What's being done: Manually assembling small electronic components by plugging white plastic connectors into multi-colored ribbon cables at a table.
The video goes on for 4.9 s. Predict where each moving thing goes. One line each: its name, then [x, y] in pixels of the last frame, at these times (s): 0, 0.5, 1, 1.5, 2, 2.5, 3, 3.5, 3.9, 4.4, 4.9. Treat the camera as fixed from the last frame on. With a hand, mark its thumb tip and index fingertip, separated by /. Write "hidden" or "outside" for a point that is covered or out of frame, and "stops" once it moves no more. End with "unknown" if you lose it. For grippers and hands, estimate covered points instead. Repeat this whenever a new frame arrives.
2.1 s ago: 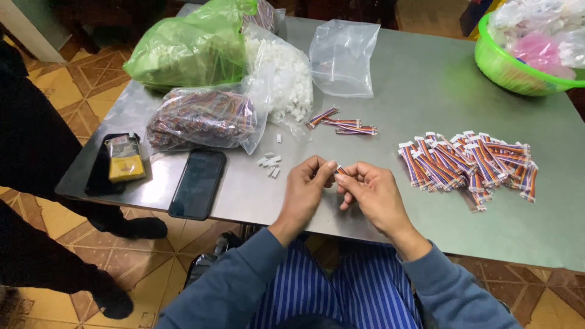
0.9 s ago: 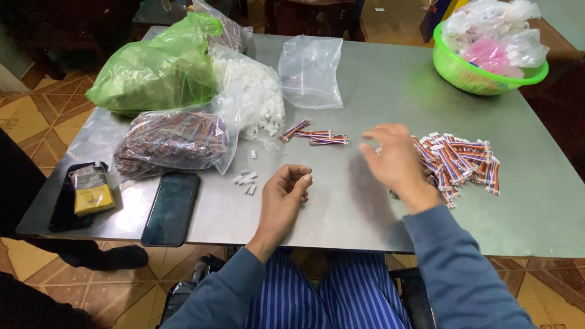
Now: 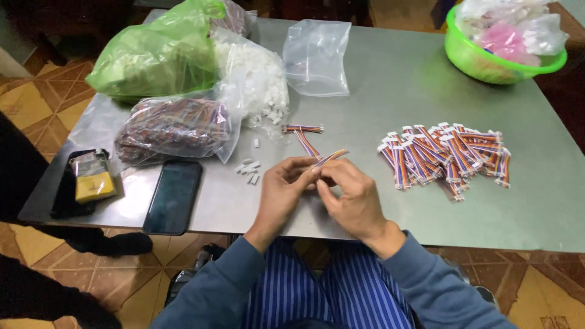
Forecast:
multicolored ribbon cable: [329, 159] [316, 172] [328, 157] [326, 179] [323, 200] [316, 183] [312, 181] [325, 172] [330, 172] [324, 172] [323, 175]
left hand: [319, 170]/[315, 160] [320, 178]/[314, 172] [324, 178]/[321, 176] [326, 196]/[321, 192] [312, 176]/[309, 172] [315, 180]/[310, 174] [309, 174]/[308, 175] [261, 187]/[245, 183] [276, 179]/[271, 174] [308, 169]/[310, 159] [316, 175]/[312, 169]
right hand: [317, 179]/[317, 176] [317, 168]/[318, 166] [316, 172]/[320, 176] [313, 171]/[319, 179] [307, 191]/[313, 195] [310, 188]/[310, 190] [307, 182]/[307, 185] [323, 172]/[323, 175] [325, 173]/[326, 175] [324, 173]/[322, 176] [320, 172]/[318, 174]

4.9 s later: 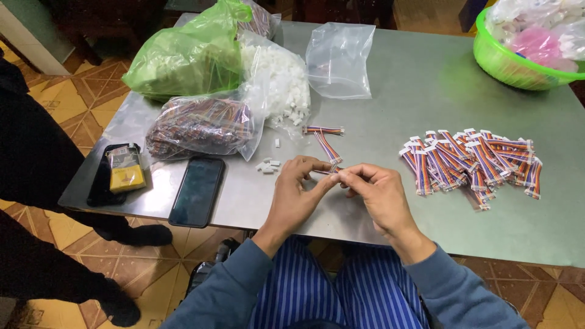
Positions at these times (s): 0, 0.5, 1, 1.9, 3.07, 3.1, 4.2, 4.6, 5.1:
small white plastic connector: [324, 173] [319, 177] [314, 180] [331, 170] [335, 174] stops
left hand: [336, 177]/[332, 170] [333, 169]/[332, 172] [311, 179]/[315, 169] [327, 170]/[332, 161] [332, 172]/[335, 164] [332, 173]/[335, 164] [332, 181]/[336, 167] stops
right hand: [340, 174]/[338, 176] [332, 178]/[330, 184] [349, 172]/[348, 173] [340, 178]/[338, 181] [345, 178]/[341, 183] [345, 178]/[341, 183] [341, 185]/[344, 187] [341, 181]/[337, 183] [344, 179]/[340, 183]

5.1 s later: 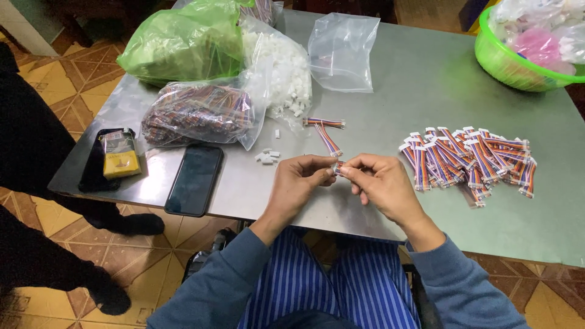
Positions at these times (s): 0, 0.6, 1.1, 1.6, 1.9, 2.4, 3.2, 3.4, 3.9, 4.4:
multicolored ribbon cable: [346, 169] [345, 171] [344, 170] [339, 171] [338, 176] [343, 170] [342, 170] [341, 170] [372, 157] hidden
multicolored ribbon cable: hidden hidden hidden hidden hidden hidden hidden hidden [340, 165] [317, 159]
small white plastic connector: [335, 168] [334, 170] [336, 168] [331, 166] [332, 167] [335, 164] [335, 164] [333, 164] [361, 148] hidden
left hand: [334, 171]/[337, 158] [333, 171]/[337, 158] [333, 168]/[338, 155] [331, 158]/[334, 162] [334, 161]/[336, 167] [330, 159]/[335, 173] [330, 159]/[333, 171] [330, 159]/[332, 171] [345, 178]/[344, 147] [337, 183]/[333, 172]
right hand: [345, 172]/[340, 176] [342, 177]/[341, 175] [340, 171]/[341, 168] [336, 170]/[337, 165] [340, 165]/[336, 170] [337, 174]/[339, 173] [336, 174]/[335, 177] [336, 174]/[335, 177] [362, 157]/[364, 160] [371, 162]/[351, 154]

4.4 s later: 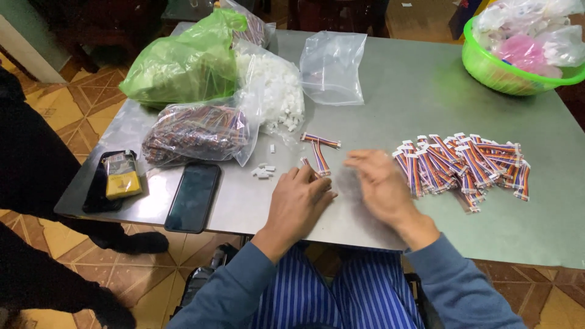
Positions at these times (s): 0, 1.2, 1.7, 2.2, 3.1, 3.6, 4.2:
multicolored ribbon cable: [311, 171] [342, 159] [346, 164] [345, 183] [336, 197] [340, 201] [330, 180]
left hand: [332, 193]/[327, 183] [333, 181]/[334, 178] [342, 187]/[340, 187] [342, 182]/[339, 175] [334, 179]/[332, 177] [336, 182]/[333, 181] [325, 172]/[325, 173]
right hand: [364, 172]/[344, 165] [340, 164]/[339, 169] [333, 175]/[339, 178] [336, 173]/[344, 179] [321, 193]/[327, 196] [328, 196]/[334, 200] [324, 179]/[323, 182]

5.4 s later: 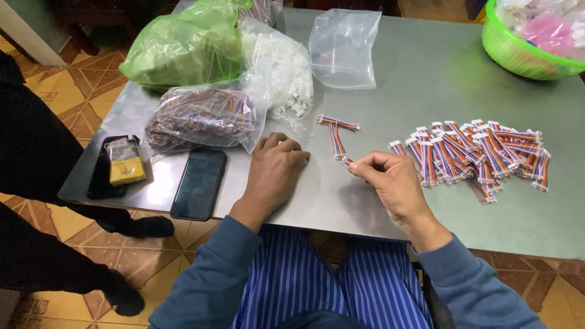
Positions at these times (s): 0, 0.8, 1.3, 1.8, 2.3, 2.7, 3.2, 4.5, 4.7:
small white plastic connector: hidden [335, 158] [339, 161] [340, 162] [341, 163] [343, 165] [342, 165] [344, 170] [345, 169]
left hand: [303, 162]/[308, 158] [331, 155]/[336, 147] [336, 157]/[341, 148] [336, 157]/[341, 149] [339, 159]/[343, 151] [340, 160]/[344, 153] [340, 160]/[344, 152] [340, 172]/[347, 157] [341, 170]/[347, 156]

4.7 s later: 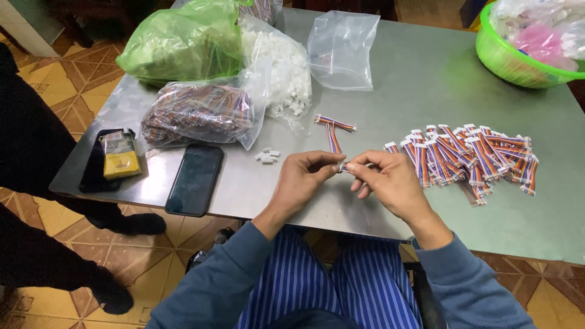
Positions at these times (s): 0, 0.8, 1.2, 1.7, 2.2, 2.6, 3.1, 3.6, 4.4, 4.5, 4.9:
multicolored ribbon cable: [352, 168] [351, 169] [345, 167] [346, 173] [348, 176] [345, 170] [349, 177] [372, 168] [383, 158] [377, 159] [384, 168]
multicolored ribbon cable: [333, 139] [333, 139] [333, 139] [333, 139] [333, 139] [333, 139] [333, 139] [333, 139] [314, 140] stops
multicolored ribbon cable: [335, 123] [335, 123] [335, 123] [335, 123] [335, 123] [335, 123] [335, 123] [335, 123] [337, 131] [336, 146] [336, 146]
small white plastic connector: [342, 166] [340, 166] [335, 163] [338, 163] [341, 165] [338, 159] [340, 158] [364, 147] [376, 147] [371, 151] [371, 151]
left hand: [338, 168]/[344, 154] [337, 164]/[342, 152] [334, 156]/[336, 157] [338, 157]/[339, 163] [341, 157]/[341, 167] [335, 154]/[337, 167] [337, 156]/[338, 166] [344, 173]/[344, 156] [307, 158]/[311, 146] [308, 159]/[312, 145] [316, 160]/[311, 141]
right hand: [351, 170]/[346, 173] [346, 171]/[346, 173] [341, 169]/[339, 168] [345, 165]/[340, 172] [346, 165]/[341, 171] [336, 170]/[338, 170] [336, 169]/[334, 173] [362, 157]/[361, 157] [377, 156]/[382, 147] [372, 156]/[372, 149] [326, 183]/[321, 165]

